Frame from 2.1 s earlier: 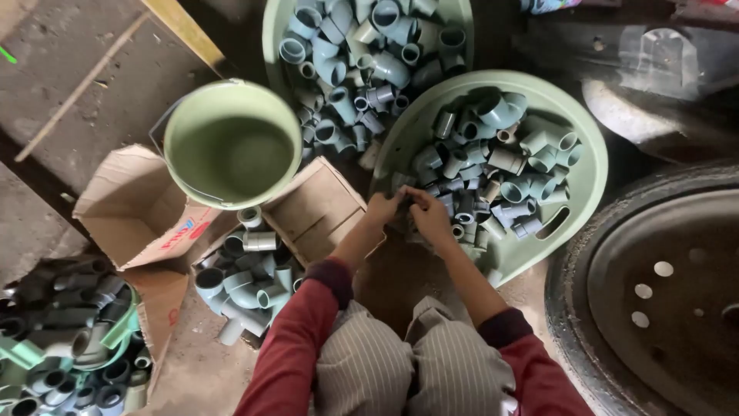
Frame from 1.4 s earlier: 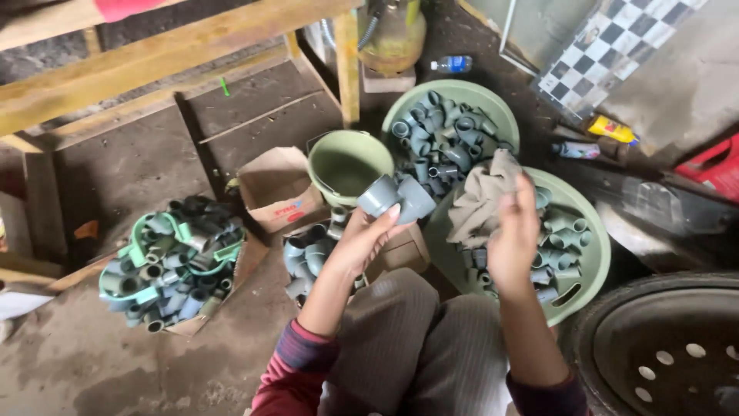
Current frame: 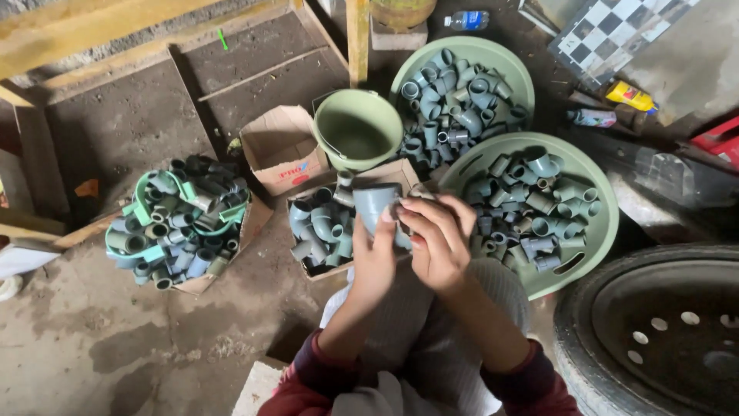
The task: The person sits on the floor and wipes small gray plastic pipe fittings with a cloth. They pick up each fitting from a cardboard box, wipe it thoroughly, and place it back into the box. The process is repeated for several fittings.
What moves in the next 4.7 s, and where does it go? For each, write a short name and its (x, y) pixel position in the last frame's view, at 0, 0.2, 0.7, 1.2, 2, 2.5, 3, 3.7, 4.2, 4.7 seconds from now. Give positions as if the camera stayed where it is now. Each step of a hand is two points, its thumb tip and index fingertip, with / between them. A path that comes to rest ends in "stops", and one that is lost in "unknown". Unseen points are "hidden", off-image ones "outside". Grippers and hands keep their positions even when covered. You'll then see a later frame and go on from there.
gray plastic pipe elbow: (380, 208) (392, 207) (390, 202) (388, 203) (410, 238) (398, 214) (389, 246) (409, 234) (408, 223) (413, 236)
gray-beige wiping cloth: (420, 199) (423, 222) (440, 224) (422, 240) (422, 189) (452, 207) (401, 198) (426, 207) (459, 210) (422, 213)
left hand: (387, 211)/(384, 197) (393, 205)/(401, 210) (396, 201)/(398, 196) (390, 199)/(392, 189) (376, 212)/(408, 207) (343, 186)/(397, 179) (328, 204)/(399, 203) (358, 210)/(424, 200) (345, 195)/(419, 198) (414, 216)/(413, 208)
right hand: (410, 239)/(399, 214) (419, 273)/(410, 242) (410, 266)/(409, 247) (402, 275)/(400, 260) (406, 204)/(398, 198) (432, 243)/(430, 227) (381, 243)/(370, 218) (420, 235)/(410, 216) (479, 197)/(464, 177) (412, 182)/(405, 190)

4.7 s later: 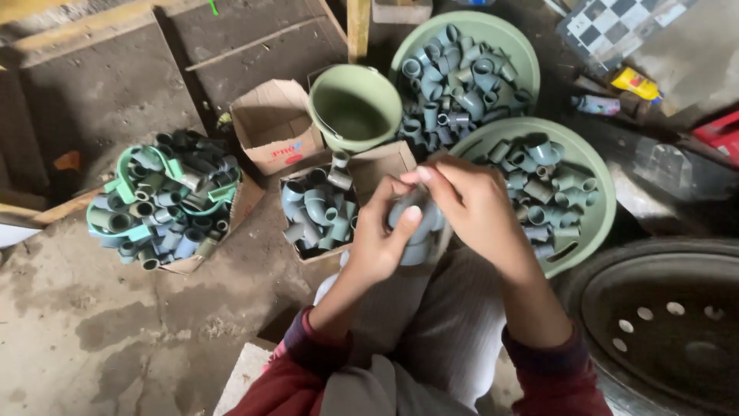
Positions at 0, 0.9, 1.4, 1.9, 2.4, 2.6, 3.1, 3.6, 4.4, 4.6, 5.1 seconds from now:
gray plastic pipe elbow: (416, 225) (391, 199) (389, 198) (402, 207) (386, 210) (389, 208) (391, 219) (377, 211) (405, 211) (399, 190) (414, 217)
gray-beige wiping cloth: (427, 202) (404, 250) (407, 238) (438, 233) (414, 258) (434, 235) (422, 245) (387, 264) (432, 182) (371, 259) (452, 176)
left hand: (418, 205)/(416, 196) (368, 208)/(367, 178) (365, 207)/(367, 181) (360, 194)/(392, 170) (348, 200)/(401, 174) (348, 194)/(396, 166) (363, 209)/(383, 172) (344, 200)/(376, 194) (411, 232)/(390, 187) (383, 192)/(386, 171) (390, 209)/(396, 203)
right hand: (418, 169)/(410, 177) (404, 244)/(406, 232) (406, 243)/(402, 239) (462, 219)/(452, 210) (422, 245)/(413, 243) (452, 226)/(438, 222) (426, 193)/(402, 170) (404, 266)/(383, 242) (438, 186)/(438, 161) (383, 252)/(373, 232) (474, 168)/(454, 143)

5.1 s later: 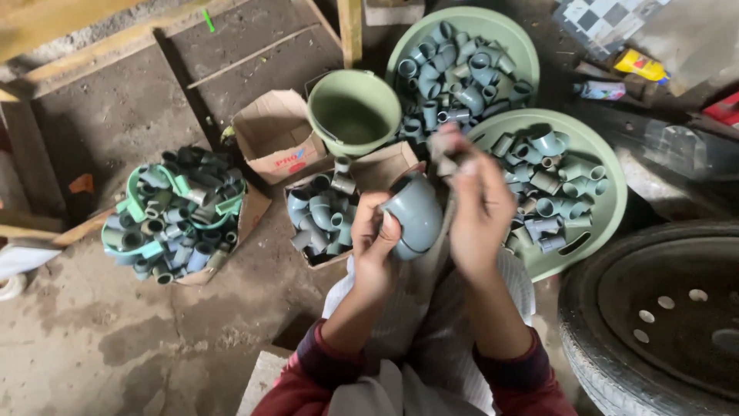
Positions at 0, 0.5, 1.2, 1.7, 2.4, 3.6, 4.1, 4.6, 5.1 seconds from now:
gray plastic pipe elbow: (412, 216) (396, 197) (395, 219) (409, 235) (407, 191) (411, 218) (382, 203) (393, 214) (400, 221)
gray-beige wiping cloth: (446, 173) (389, 250) (411, 256) (422, 239) (379, 246) (480, 198) (402, 279) (424, 248) (418, 277)
left hand: (388, 210)/(393, 204) (373, 208)/(386, 205) (376, 218)/(392, 206) (393, 220)/(404, 216) (384, 199)/(400, 180) (380, 197)/(398, 164) (350, 177)/(370, 161) (364, 176)/(385, 169) (378, 185)/(408, 180)
right hand: (467, 163)/(446, 141) (402, 254)/(392, 230) (427, 245)/(411, 215) (433, 218)/(412, 201) (393, 235)/(374, 223) (431, 220)/(422, 193) (405, 292)/(381, 263) (434, 237)/(410, 224) (419, 286)/(406, 257)

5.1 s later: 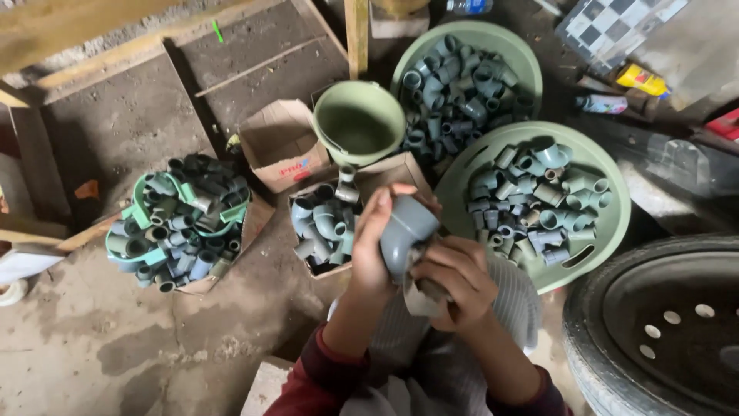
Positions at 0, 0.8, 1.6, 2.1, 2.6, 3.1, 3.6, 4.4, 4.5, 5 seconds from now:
gray plastic pipe elbow: (405, 232) (398, 238) (412, 233) (416, 238) (408, 233) (367, 204) (382, 211) (370, 230) (361, 212) (324, 157)
gray-beige wiping cloth: (423, 289) (452, 263) (457, 272) (466, 248) (448, 255) (443, 259) (387, 281) (402, 267) (390, 258) (365, 156)
left hand: (385, 196)/(414, 192) (375, 194)/(394, 188) (368, 221)/(393, 187) (378, 204)/(424, 214) (351, 205)/(397, 222) (322, 206)/(334, 155) (356, 203)/(376, 181) (334, 210)/(358, 196) (323, 187)/(340, 171) (317, 155)/(302, 142)
right hand: (424, 297)/(411, 268) (479, 242)/(458, 233) (446, 258)/(443, 236) (441, 257)/(436, 238) (443, 234)/(448, 212) (406, 263)/(390, 242) (384, 283)/(375, 246) (399, 257)/(415, 216) (389, 255)/(405, 211) (369, 166)/(362, 143)

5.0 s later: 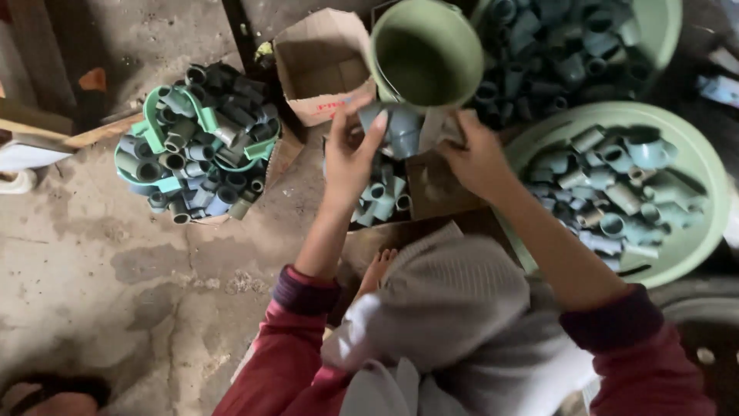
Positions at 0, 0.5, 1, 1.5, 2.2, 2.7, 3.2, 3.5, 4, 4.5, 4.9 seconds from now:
gray plastic pipe elbow: (394, 127) (378, 151) (378, 156) stops
blue-gray plastic pipe elbow: (649, 150) (649, 150) (649, 150) (649, 150) (679, 157) (605, 267) (508, 356) (526, 339) (498, 323) (507, 305) (497, 306)
gray-beige wiping cloth: (440, 128) (399, 167) (464, 164) (638, 202) (640, 209) (723, 301) (560, 346) (525, 330) (528, 333) (518, 332) (520, 353)
left hand: (382, 120)/(367, 97) (378, 150)/(376, 133) (396, 141)/(397, 128) (591, 174)/(592, 166) (678, 165)/(669, 129) (560, 280)/(574, 218) (473, 329)/(515, 290) (474, 319)/(493, 295) (452, 310)/(467, 300) (468, 287)/(492, 283) (467, 288)/(497, 266)
right hand: (442, 142)/(441, 111) (397, 179)/(402, 163) (455, 151)/(481, 173) (628, 213)/(654, 196) (673, 192)/(692, 175) outside (552, 372)/(561, 342) (492, 358)/(478, 356) (503, 358)/(503, 349) (517, 362)/(490, 348) (560, 335)/(561, 307)

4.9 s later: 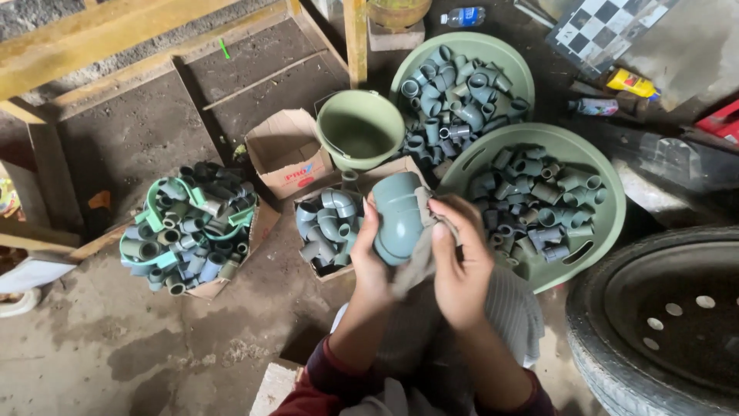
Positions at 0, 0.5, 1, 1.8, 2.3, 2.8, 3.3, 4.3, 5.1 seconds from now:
blue-gray plastic pipe elbow: (398, 217) (399, 229) (396, 230) (406, 216) (398, 229) (396, 247) (397, 233) (374, 213) (380, 213)
gray-beige wiping cloth: (423, 245) (423, 242) (422, 238) (388, 237) (446, 225) (405, 226) (425, 258) (388, 249) (400, 210)
left hand: (375, 210)/(395, 196) (371, 192)/(404, 213) (373, 213)/(398, 197) (338, 235)/(391, 215) (331, 261)/(400, 208) (378, 204)/(417, 188) (374, 212)/(393, 182) (364, 211)/(361, 179) (355, 221)/(364, 178)
right hand: (443, 223)/(434, 202) (437, 209)/(427, 192) (441, 209)/(426, 197) (402, 247)/(389, 242) (450, 216)/(439, 215) (437, 242)/(446, 216) (452, 254)/(429, 246) (400, 247)/(390, 239) (409, 240)/(404, 225)

